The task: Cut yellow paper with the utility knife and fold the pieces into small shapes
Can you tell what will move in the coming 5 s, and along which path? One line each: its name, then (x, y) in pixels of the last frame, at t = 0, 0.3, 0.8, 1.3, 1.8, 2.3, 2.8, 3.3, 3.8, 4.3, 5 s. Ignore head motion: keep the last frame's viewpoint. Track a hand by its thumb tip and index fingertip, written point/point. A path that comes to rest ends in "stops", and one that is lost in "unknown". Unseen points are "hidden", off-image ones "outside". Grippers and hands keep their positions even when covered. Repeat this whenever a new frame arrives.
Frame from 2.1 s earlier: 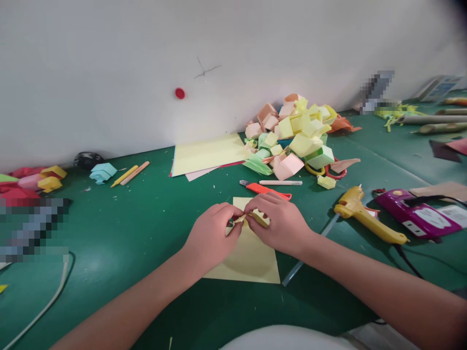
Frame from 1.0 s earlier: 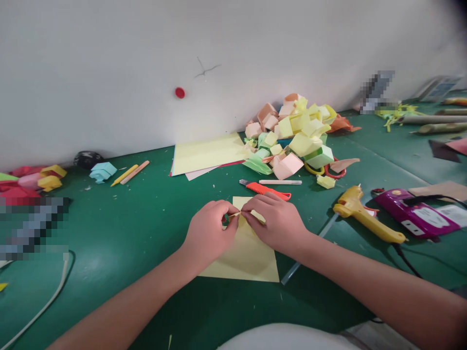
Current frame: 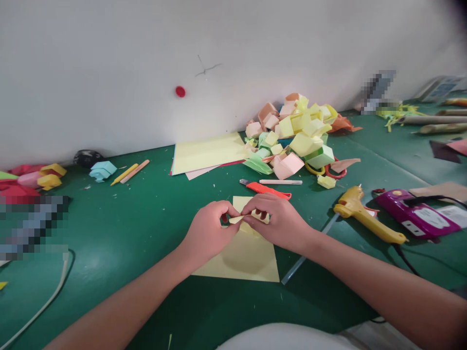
small folded yellow paper piece: (247, 222) (247, 222) (247, 219) (248, 220) (244, 228) (241, 227) (242, 235) (240, 240) (239, 244) (241, 243) (250, 236)
left hand: (240, 220)/(238, 222) (240, 221)/(240, 220) (232, 212)/(231, 216) (235, 214)/(235, 218) (234, 218)/(225, 229) (232, 216)/(236, 214) (236, 221)/(241, 222) (239, 224)/(235, 226) (239, 229)/(234, 226) (240, 226)/(236, 230) (235, 220)/(240, 220)
right hand: (247, 217)/(243, 217) (246, 218)/(244, 218) (251, 208)/(250, 215) (252, 207)/(258, 216) (245, 213)/(262, 219) (244, 210)/(249, 219) (247, 213)/(255, 224) (248, 227)/(241, 228) (246, 227)/(240, 236) (247, 227)/(240, 224) (250, 219)/(244, 221)

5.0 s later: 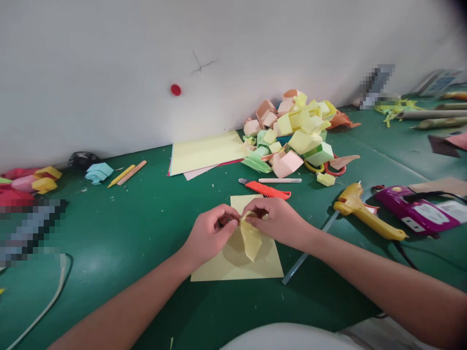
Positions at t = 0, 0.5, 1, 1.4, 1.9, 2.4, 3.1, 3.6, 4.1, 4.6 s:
small folded yellow paper piece: (250, 236) (250, 230) (250, 226) (254, 231) (248, 237) (246, 239) (243, 229) (248, 234) (250, 235) (246, 236)
left hand: (235, 220)/(240, 220) (241, 225)/(241, 224) (239, 223)/(241, 226) (239, 220)/(243, 223) (241, 221)/(245, 224) (239, 223)/(243, 225) (231, 216)/(226, 224) (237, 218)/(240, 223) stops
right hand: (249, 219)/(244, 221) (247, 220)/(245, 220) (246, 221)/(250, 223) (247, 219)/(256, 221) (246, 221)/(256, 224) (243, 222)/(259, 224) (246, 217)/(245, 221) (247, 220)/(245, 213) (251, 221)/(239, 203) (249, 221)/(251, 224)

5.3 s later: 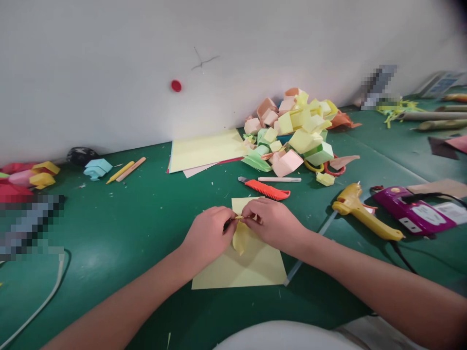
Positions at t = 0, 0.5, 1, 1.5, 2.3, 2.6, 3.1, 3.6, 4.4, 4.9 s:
small folded yellow paper piece: (240, 235) (238, 239) (239, 242) (240, 240) (249, 238) (249, 232) (246, 236) (243, 237) (244, 237) (247, 239)
left hand: (231, 220)/(235, 224) (227, 225)/(235, 228) (239, 238)/(238, 236) (238, 228)/(239, 228) (236, 222)/(241, 227) (237, 222)/(243, 223) (236, 223)/(238, 226) (236, 223)/(232, 226) (232, 223)/(241, 226) (241, 224)/(244, 223)
right hand: (248, 218)/(247, 223) (250, 225)/(245, 227) (247, 229)/(246, 228) (251, 227)/(245, 224) (252, 223)/(246, 226) (251, 220)/(252, 223) (246, 223)/(247, 224) stops

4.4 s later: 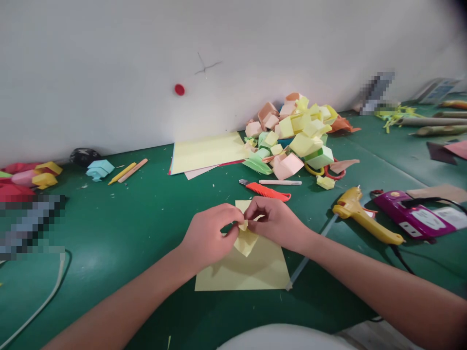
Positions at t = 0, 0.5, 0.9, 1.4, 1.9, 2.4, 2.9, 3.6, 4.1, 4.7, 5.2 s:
small folded yellow paper piece: (245, 239) (249, 241) (242, 239) (242, 237) (246, 237) (245, 242) (248, 243) (250, 246) (252, 242) (255, 239) (252, 247)
left hand: (233, 225)/(242, 228) (243, 226)/(246, 225) (237, 223)/(240, 223) (234, 221)/(237, 227) (237, 221)/(250, 221) (238, 221)/(248, 227) (239, 227)/(249, 227) (238, 228)/(250, 229) (237, 222)/(244, 228) (237, 220)/(242, 226) (238, 228)/(245, 233)
right hand: (248, 224)/(248, 222) (247, 226)/(247, 223) (249, 224)/(244, 221) (245, 221)/(240, 213) (245, 223)/(241, 210) (245, 228)/(240, 216) (246, 230)/(242, 217) stops

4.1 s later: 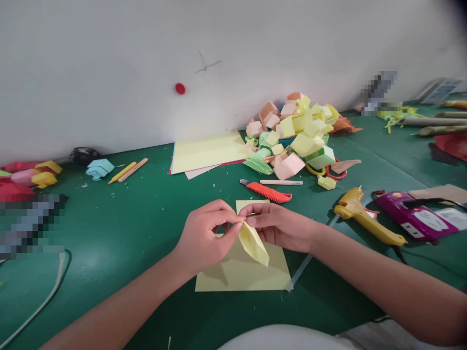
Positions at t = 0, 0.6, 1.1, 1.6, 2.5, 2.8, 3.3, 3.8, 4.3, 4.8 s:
small folded yellow paper piece: (253, 243) (256, 239) (253, 248) (253, 243) (245, 218) (237, 226) (240, 225) (238, 227) (237, 231) (240, 231)
left hand: (238, 222)/(245, 228) (238, 221)/(243, 226) (239, 228)/(247, 233) (239, 224)/(250, 228) (235, 222)/(240, 211) (238, 228)/(239, 225) (246, 229)/(238, 240) (232, 221)/(229, 237) (232, 227)/(232, 231) (240, 233)/(243, 230)
right hand: (246, 222)/(242, 218) (245, 219)/(241, 218) (246, 227)/(243, 220) (246, 220)/(241, 216) (251, 207)/(242, 208) (260, 214)/(246, 199) (251, 220)/(249, 224) (249, 226)/(243, 227) (249, 227)/(245, 232) (251, 224)/(248, 228)

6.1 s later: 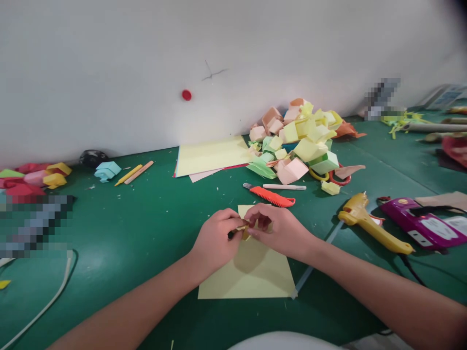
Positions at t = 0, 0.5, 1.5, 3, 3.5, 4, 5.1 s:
left hand: (239, 228)/(249, 229) (237, 229)/(243, 229) (242, 225)/(244, 228) (242, 231)/(240, 234) (242, 235)/(244, 236) (240, 228)/(241, 238) (243, 226)/(244, 235)
right hand: (251, 231)/(247, 225) (254, 231)/(249, 228) (261, 227)/(268, 226) (256, 235)/(253, 233) (257, 232)/(259, 234) (254, 237)/(249, 224) (250, 228)/(252, 227)

